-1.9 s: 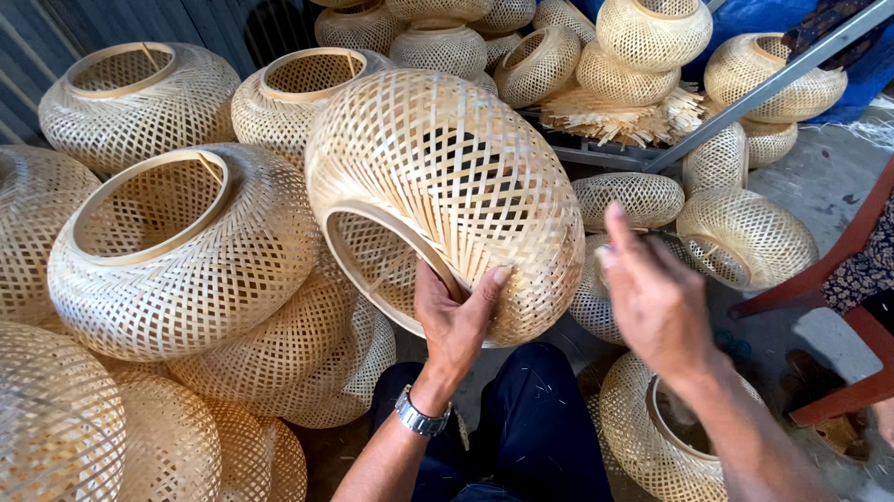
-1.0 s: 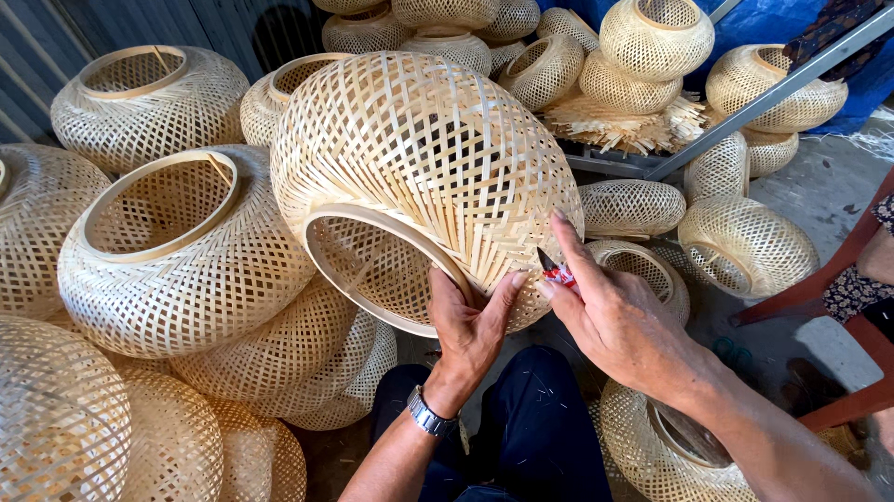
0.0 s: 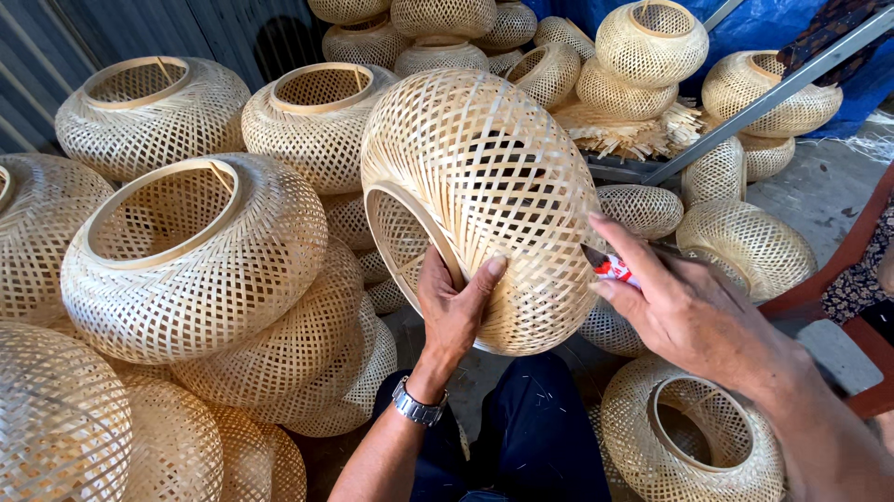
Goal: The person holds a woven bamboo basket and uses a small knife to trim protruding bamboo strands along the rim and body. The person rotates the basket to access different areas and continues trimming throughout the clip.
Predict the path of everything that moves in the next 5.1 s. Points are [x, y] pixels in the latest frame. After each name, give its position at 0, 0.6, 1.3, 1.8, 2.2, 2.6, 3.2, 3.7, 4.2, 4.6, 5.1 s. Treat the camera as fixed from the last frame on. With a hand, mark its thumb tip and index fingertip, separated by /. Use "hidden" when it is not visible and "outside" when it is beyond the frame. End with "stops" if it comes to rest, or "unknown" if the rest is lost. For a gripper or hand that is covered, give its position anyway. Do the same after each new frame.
round woven bamboo basket: [483, 209] [490, 211] [515, 233] [512, 235] [515, 236] [494, 225] [480, 194] [466, 183] [460, 188] [474, 192] [494, 214]
knife with red-and-white wrapped wooden handle: [616, 271] [603, 263] [611, 286] [597, 297] [597, 292] [627, 257] [604, 295] [605, 297] [599, 303] [625, 301] [666, 273]
left hand: [497, 264]/[472, 230] [487, 273]/[471, 237] [487, 278]/[483, 239] [492, 274]/[486, 238] [492, 273]/[490, 241] [509, 281]/[479, 235] [544, 287]/[498, 236] [563, 276]/[511, 238] [562, 275]/[509, 249] [556, 267]/[505, 227] [492, 257]/[474, 230]
right hand: [603, 301]/[598, 216] [589, 299]/[571, 201] [587, 327]/[573, 261] [578, 332]/[558, 271] [579, 332]/[564, 270] [619, 281]/[602, 230] [585, 311]/[608, 224] [587, 288]/[613, 217] [589, 278]/[609, 217] [624, 266]/[631, 222] [641, 280]/[648, 220]

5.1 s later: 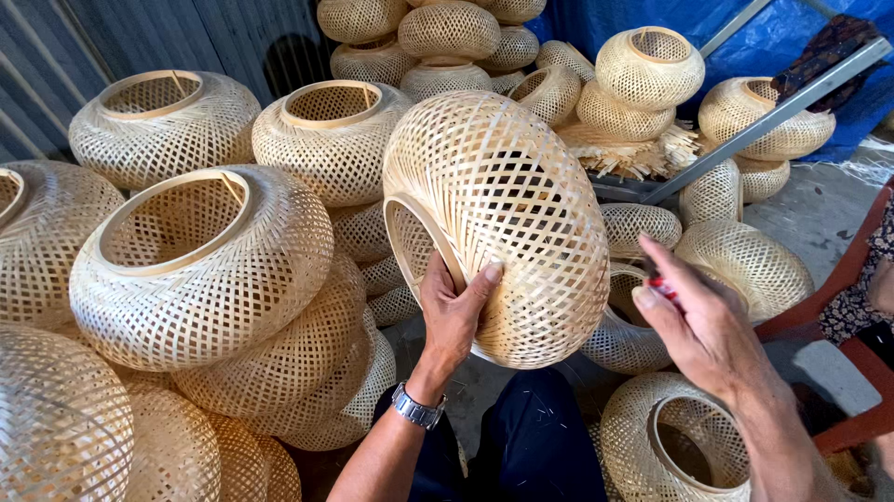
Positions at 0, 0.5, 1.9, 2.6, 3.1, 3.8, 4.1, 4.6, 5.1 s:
round woven bamboo basket: [496, 229] [481, 227] [503, 253] [503, 251] [504, 264] [518, 192] [488, 226] [498, 201] [457, 221]
knife with red-and-white wrapped wooden handle: [662, 289] [604, 281] [620, 295] [599, 308] [601, 309] [604, 363] [580, 379] [583, 370] [561, 395]
left hand: [493, 271]/[475, 244] [504, 274]/[482, 240] [506, 284]/[498, 253] [506, 288]/[495, 257] [497, 287]/[493, 257] [431, 220]/[455, 249] [420, 214]/[448, 221] [423, 215]/[444, 240] [396, 186]/[409, 178]
right hand: [637, 295]/[644, 237] [595, 303]/[572, 218] [595, 324]/[549, 274] [601, 331]/[557, 250] [598, 339]/[562, 298] [614, 326]/[576, 307] [567, 334]/[559, 311] [576, 326]/[559, 317] [555, 351]/[535, 355]

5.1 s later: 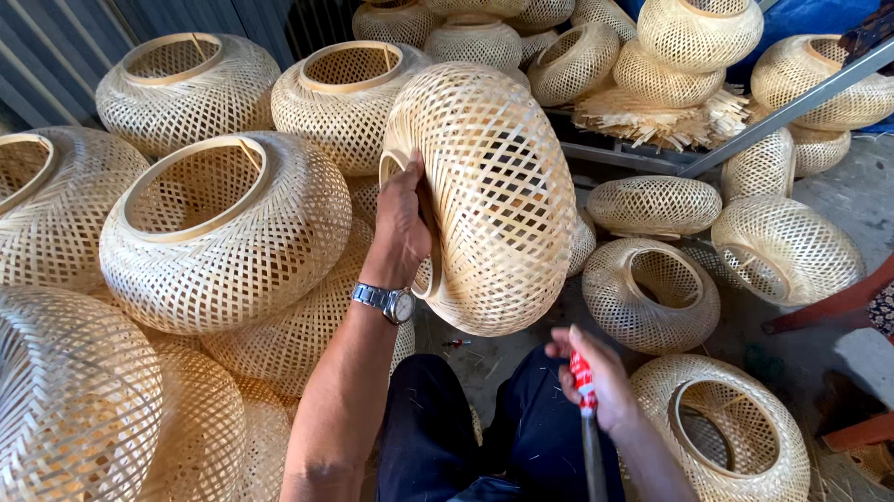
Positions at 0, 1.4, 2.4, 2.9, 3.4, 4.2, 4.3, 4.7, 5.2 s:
round woven bamboo basket: [479, 198] [506, 201] [489, 199] [508, 216] [493, 194] [485, 212] stops
knife with red-and-white wrapped wooden handle: [583, 379] [605, 345] [648, 294] [666, 273] [589, 293] [658, 270] [640, 282] [623, 287] [606, 289]
left hand: [416, 161]/[429, 152] [446, 178]/[457, 167] [474, 194]/[472, 181] [474, 181]/[479, 174] [478, 191]/[475, 173] [507, 224]/[495, 192] [509, 223]/[499, 187] [525, 229]/[518, 188] [535, 233]/[528, 197]
right hand: [578, 334]/[556, 338] [630, 315]/[575, 260] [573, 290]/[587, 241] [657, 281]/[670, 239] [573, 305]/[591, 248] [624, 270]/[634, 215] [609, 290]/[617, 229] [586, 314]/[581, 254] [581, 328]/[574, 263]

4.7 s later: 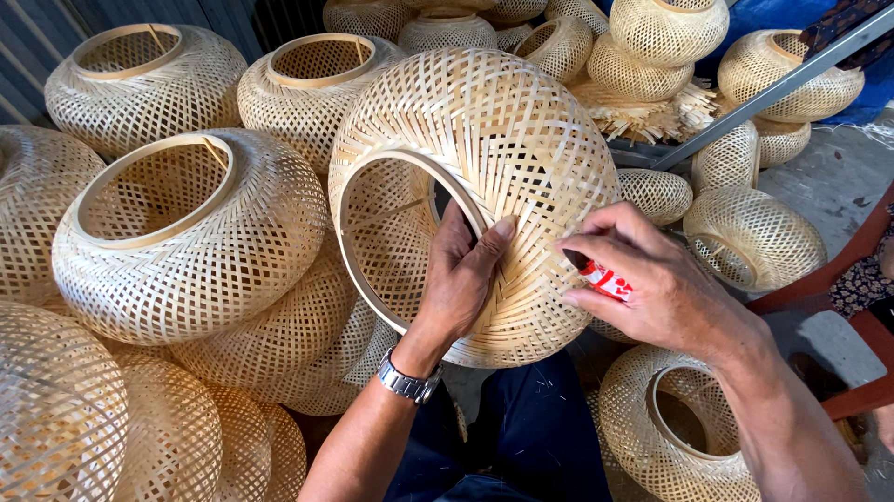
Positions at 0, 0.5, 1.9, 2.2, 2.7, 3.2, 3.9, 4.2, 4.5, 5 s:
round woven bamboo basket: [474, 206] [467, 209] [506, 145] [468, 199] [494, 198] [489, 221] [479, 219] [481, 216] [478, 218] [490, 223]
knife with red-and-white wrapped wooden handle: [606, 280] [589, 283] [594, 337] [541, 353] [579, 363] [575, 353] [588, 314] [583, 316] [580, 314] [614, 331]
left hand: [508, 223]/[500, 182] [518, 227]/[511, 191] [562, 304]/[545, 215] [449, 152]/[463, 144] [472, 159]/[486, 151] [465, 148]/[437, 157] [459, 160]/[464, 154] [454, 157]/[455, 155] [451, 157]/[456, 155] [431, 168]/[446, 163]
right hand: [570, 308]/[564, 248] [566, 322]/[558, 257] [638, 302]/[581, 316] [564, 318]/[532, 335] [592, 335]/[569, 303] [544, 346]/[570, 298] [541, 318]/[559, 263] [535, 321]/[558, 263] [535, 318]/[554, 265] [571, 323]/[580, 276]

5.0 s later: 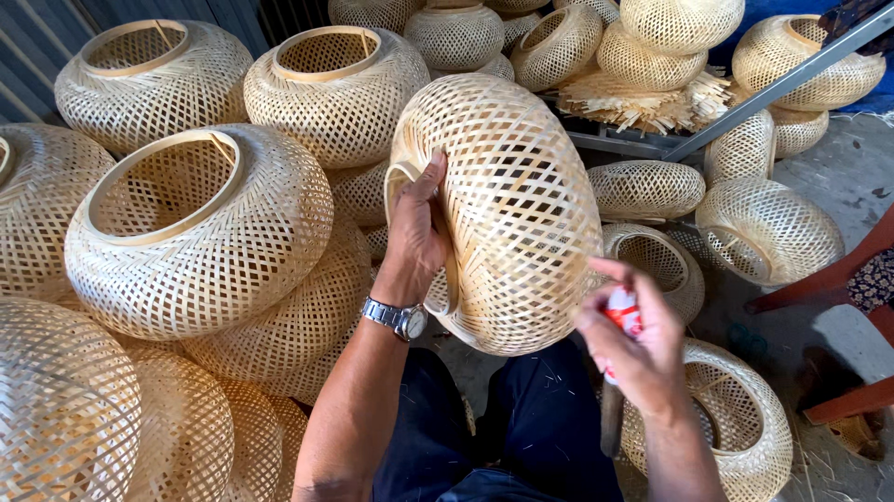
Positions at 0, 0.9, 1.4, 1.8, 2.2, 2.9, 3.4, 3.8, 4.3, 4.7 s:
round woven bamboo basket: [494, 213] [496, 217] [498, 197] [498, 187] [494, 212] [493, 227] [481, 230] [477, 215] [485, 207] [484, 206]
knife with red-and-white wrapped wooden handle: [622, 321] [627, 291] [638, 293] [639, 290] [610, 288] [590, 265] [599, 273] [594, 273] [587, 273] [580, 273]
left hand: [434, 158]/[449, 152] [444, 162]/[460, 158] [404, 169]/[429, 158] [428, 191]/[443, 174] [443, 190]/[455, 177] [462, 186]/[476, 180] [482, 182]/[487, 175] [464, 177]/[466, 170] [474, 179]/[471, 170] [475, 182]/[472, 169]
right hand: [578, 313]/[587, 266] [586, 275]/[601, 245] [613, 286]/[618, 247] [618, 280]/[612, 248] [580, 306]/[587, 233] [585, 289]/[534, 247] [601, 298]/[558, 262] [605, 283]/[596, 235] [583, 300]/[563, 215] [579, 299]/[556, 221]

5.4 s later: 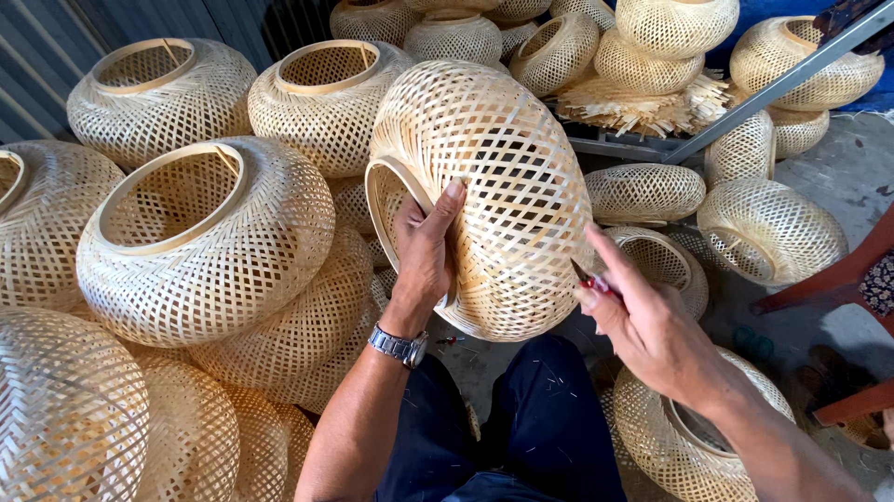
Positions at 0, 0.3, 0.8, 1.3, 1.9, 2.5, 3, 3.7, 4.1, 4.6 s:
round woven bamboo basket: [481, 201] [481, 190] [471, 198] [483, 206] [494, 198] [474, 187] [462, 181] [450, 198] [436, 187] [454, 184]
knife with red-and-white wrapped wooden handle: [596, 286] [588, 286] hidden hidden [665, 290] [574, 279] [568, 270] [631, 305] [588, 328] [595, 317]
left hand: [453, 188]/[455, 172] [460, 194]/[457, 169] [465, 202]/[450, 178] [451, 197]/[450, 178] [415, 198]/[440, 184] [436, 199]/[438, 178] [441, 202]/[431, 173] [448, 196]/[435, 184] [447, 204]/[434, 189] [508, 224]/[467, 200]
right hand: [586, 303]/[587, 234] [579, 295]/[593, 216] [560, 287]/[563, 234] [563, 286]/[559, 244] [660, 262]/[698, 205] [558, 295]/[577, 219] [557, 289]/[571, 212] [558, 287]/[531, 251] [580, 278]/[567, 227] [607, 263]/[609, 218]

